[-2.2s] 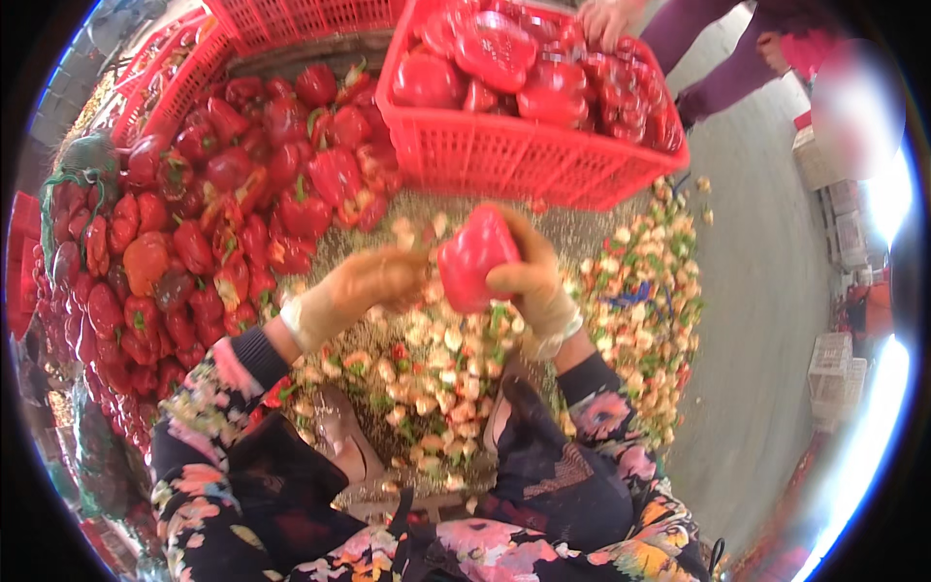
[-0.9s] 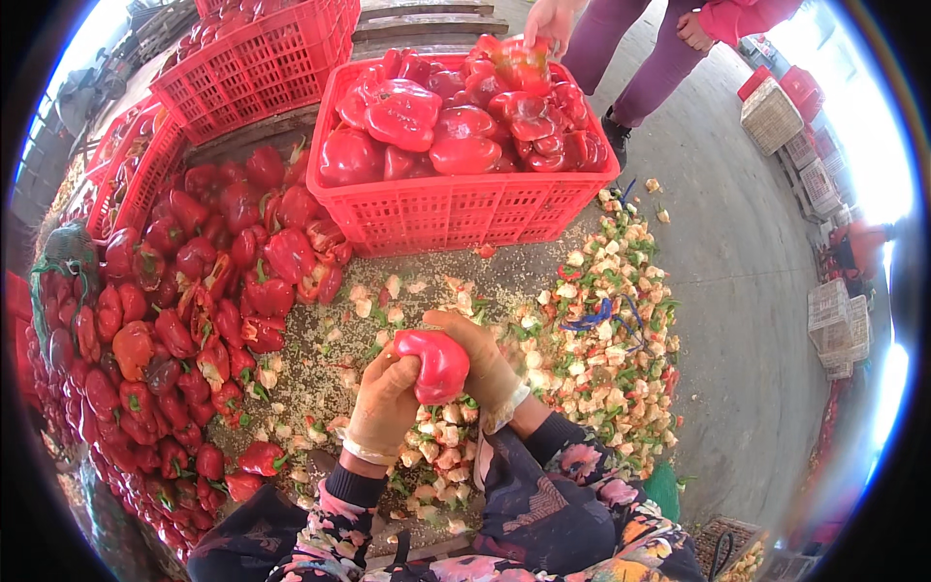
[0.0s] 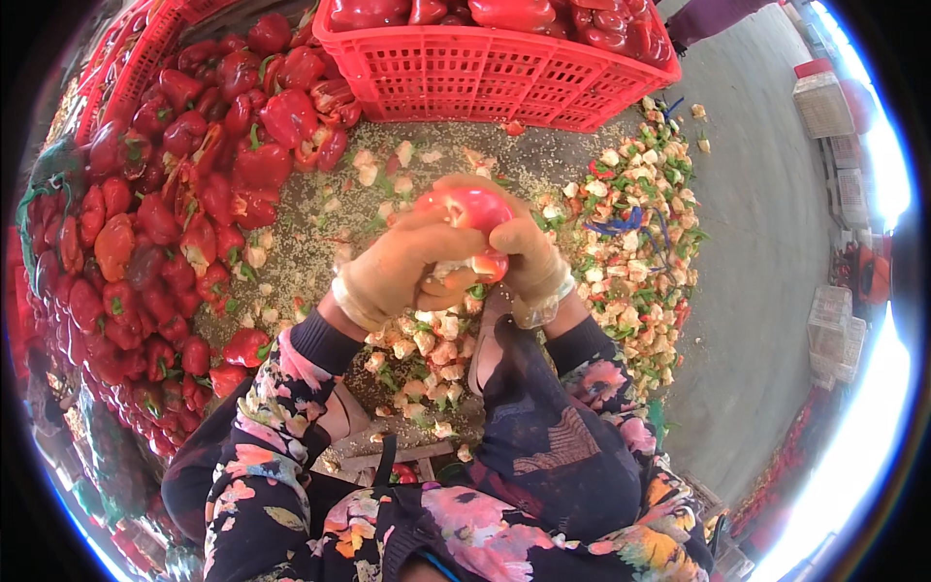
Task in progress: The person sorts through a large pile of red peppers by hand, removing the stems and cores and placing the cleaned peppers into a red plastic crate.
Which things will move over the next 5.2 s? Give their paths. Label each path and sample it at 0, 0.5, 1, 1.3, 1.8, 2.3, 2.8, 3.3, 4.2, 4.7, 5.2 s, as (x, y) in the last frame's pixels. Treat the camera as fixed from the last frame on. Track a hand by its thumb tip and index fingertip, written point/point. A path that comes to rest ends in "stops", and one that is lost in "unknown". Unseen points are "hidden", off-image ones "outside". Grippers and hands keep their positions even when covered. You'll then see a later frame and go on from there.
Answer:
red bell pepper: (468, 221) (519, 196) (503, 209) (516, 209) (516, 187) (525, 157) (521, 105) (467, 15) outside stops
flattened red bell pepper: outside outside outside outside outside outside outside outside (469, 108) (455, 94) (448, 77)
left hand: (461, 268)/(482, 261) (489, 226)/(496, 200) (470, 211)/(458, 197) (422, 194)/(422, 191) (503, 266)/(502, 260) (514, 210)/(520, 200) (363, 112)/(388, 112) outside (440, 96)/(445, 73) (361, 101)/(360, 104) (447, 119)/(443, 97)
right hand: (510, 231)/(446, 181) (576, 188)/(501, 155) (547, 194)/(482, 168) (559, 188)/(490, 167) (541, 189)/(516, 151) (560, 148)/(528, 125) (495, 100)/(511, 12) outside (477, 111)/(469, 79) (488, 124)/(481, 64) (485, 111)/(480, 84)

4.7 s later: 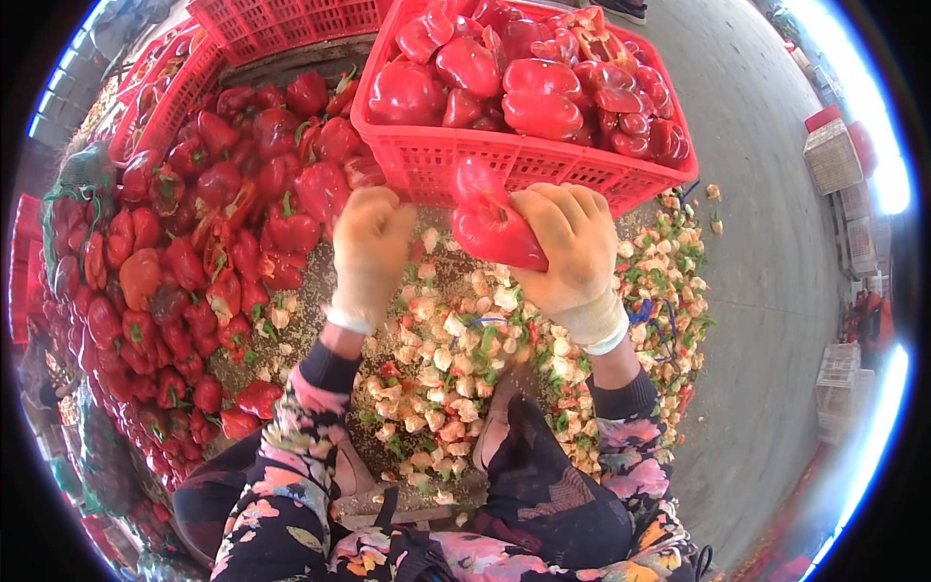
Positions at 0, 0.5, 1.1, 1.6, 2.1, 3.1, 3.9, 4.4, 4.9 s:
flattened red bell pepper: (495, 221) (488, 197) (490, 203) (509, 28) (516, 40) stops
red bell pepper: (321, 191) (321, 191) (321, 191) (321, 191) (422, 260) (495, 290) (622, 82) (611, 55) (611, 55)
large red bell pepper: hidden hidden (339, 212) (339, 212) (339, 212) (339, 212) (356, 252) (344, 287) (418, 287)
left hand: (405, 205)/(404, 207) (484, 240)/(482, 216) (458, 302)/(451, 286) (380, 238)/(371, 221) (427, 274)/(427, 257) (467, 303)/(471, 307) (386, 272)/(362, 243) (382, 295)/(360, 279) (425, 275)/(438, 264)
right hand: (521, 248)/(521, 197) (518, 229)/(517, 206) (498, 221)/(526, 164) (488, 42)/(518, 3) (439, 288)/(436, 230) (523, 230)/(516, 231) (667, 61)/(662, 63) (540, 122)/(554, 112) (455, 257)/(426, 259)

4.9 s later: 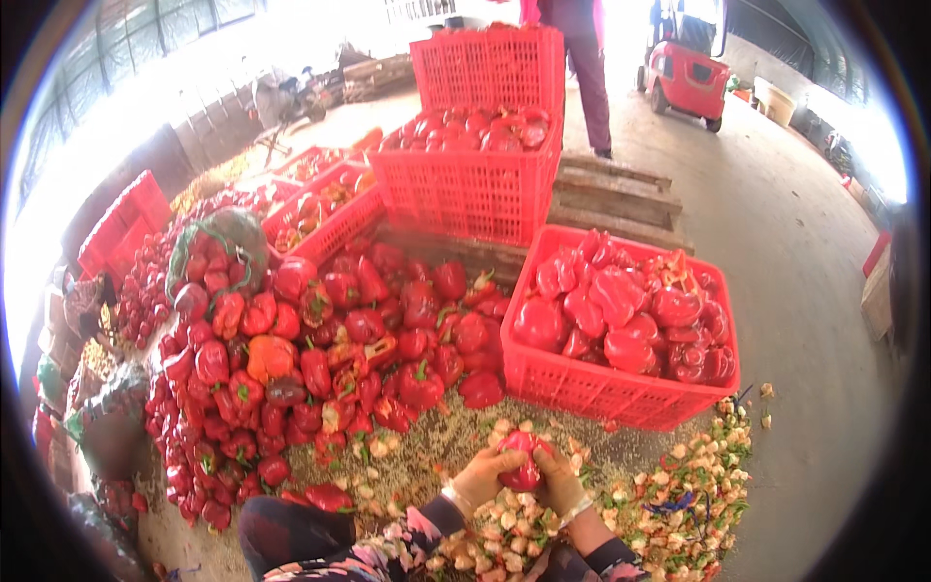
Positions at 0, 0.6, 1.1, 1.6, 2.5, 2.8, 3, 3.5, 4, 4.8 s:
large red bell pepper: (519, 460) (525, 470) (533, 468) (592, 471) (609, 465) (565, 475) (587, 468) (576, 477) (605, 448) (575, 477)
left hand: (517, 454)/(527, 448) (535, 464)/(546, 460) (517, 471)/(533, 456) (570, 492)/(583, 469) (513, 434)/(532, 437) (538, 449)/(542, 440) (538, 449)/(543, 439) (537, 464)/(545, 462) (504, 441)/(509, 435) (562, 443)/(567, 452)
right hand: (543, 445)/(519, 443) (553, 457)/(529, 448) (533, 474)/(530, 447) (591, 489)/(574, 450) (622, 473)/(611, 454) (567, 481)/(570, 467) (601, 469)/(587, 461) (603, 475)/(570, 465) (580, 476)/(604, 448) (588, 464)/(571, 456)

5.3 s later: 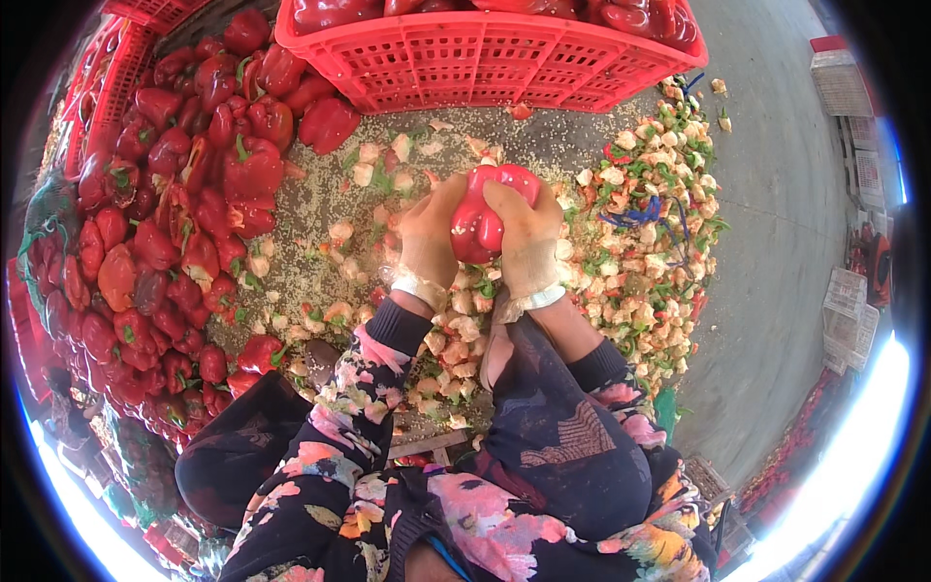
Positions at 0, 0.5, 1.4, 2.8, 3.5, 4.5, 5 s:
large red bell pepper: (487, 212) (452, 266) outside outside stops
flat red-orange pepper: (329, 124) (329, 124) (329, 124) (415, 176) (425, 253) outside outside
small red pepper piece: hidden hidden hidden (321, 117) (321, 117) (328, 116) (365, 177)
left hand: (461, 202)/(464, 178) (371, 179)/(387, 185) (368, 159)/(349, 153) (390, 206)/(395, 191) (413, 183)/(432, 199) (345, 135)/(348, 117) (384, 178)/(390, 177)
right hand: (494, 183)/(500, 177) (451, 274)/(477, 206) outside (463, 184)/(437, 145) (432, 281)/(425, 269) outside (391, 196)/(400, 147)

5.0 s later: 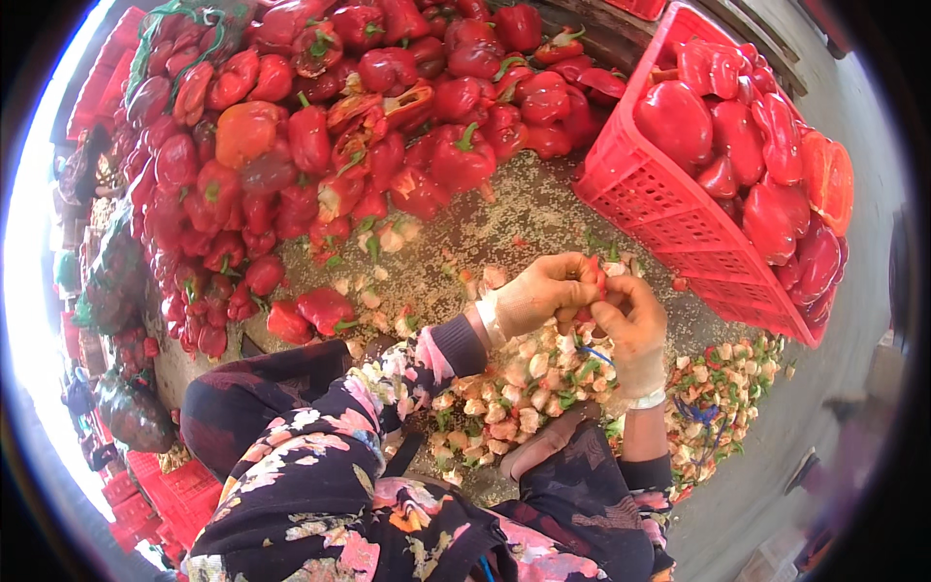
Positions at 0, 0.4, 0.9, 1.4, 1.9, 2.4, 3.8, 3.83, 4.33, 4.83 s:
small red pepper piece: (591, 285) (590, 299) (567, 320) (614, 347) (548, 381) (529, 386) (586, 449) (584, 449) (609, 490) (535, 420)
split red bell pepper: (419, 192) (419, 192) (420, 216) (424, 215) (431, 221) (504, 288) (556, 410) (557, 410) (590, 420) (559, 357)
left hand: (589, 287)/(590, 287) (503, 239)/(501, 228) (429, 223)/(420, 214) (443, 226)/(429, 202) (436, 215)/(437, 201) (497, 281)/(535, 277) (516, 406)/(535, 393) (518, 404)/(535, 391) (464, 232)/(486, 225) (561, 393)/(561, 311)
right hand: (587, 307)/(607, 265) (567, 319)/(575, 266) (573, 319)/(567, 301) (627, 324)/(617, 301) (544, 371)/(547, 346) (529, 384)/(551, 316) (580, 431)/(573, 413) (579, 431)/(574, 412) (592, 454)/(583, 422) (556, 392)/(559, 379)

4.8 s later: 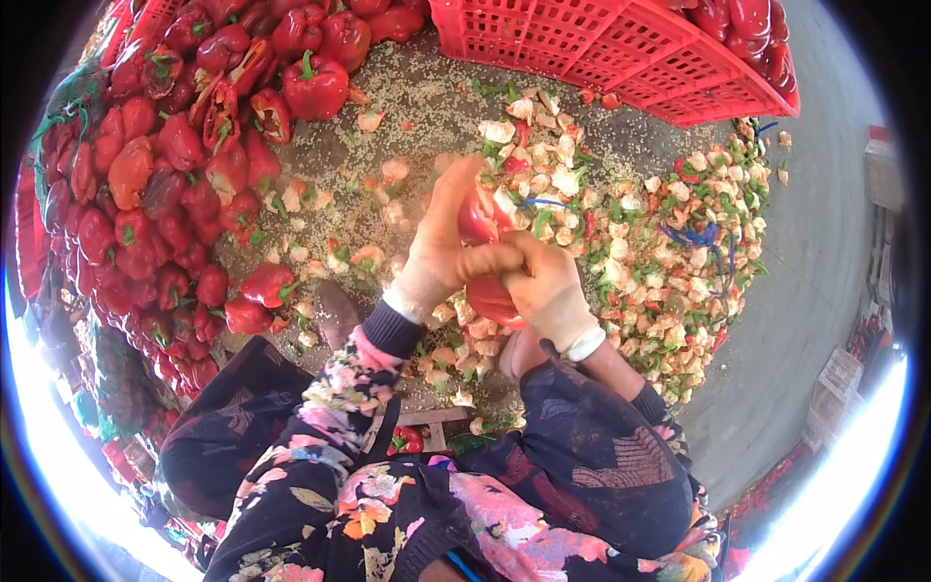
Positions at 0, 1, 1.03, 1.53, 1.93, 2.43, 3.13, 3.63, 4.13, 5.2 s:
red plastic crate of peppers: (626, 47) (626, 47) (626, 47) (626, 47) (626, 47) outside outside outside outside outside
small red pepper piece: (495, 300) (467, 323) (477, 323) (616, 173) (694, 168) outside outside hidden hidden hidden
split red bell pepper: (483, 215) (466, 263) (477, 268) (489, 6) outside outside stops
left hand: (507, 257)/(469, 168) (448, 203)/(462, 206) (452, 202)/(467, 206) outside outside outside outside outside outside outside
right hand: (503, 259)/(503, 244) (474, 296)/(488, 222) (474, 299)/(488, 224) (635, 138)/(616, 113) (721, 138)/(701, 118) outside unknown

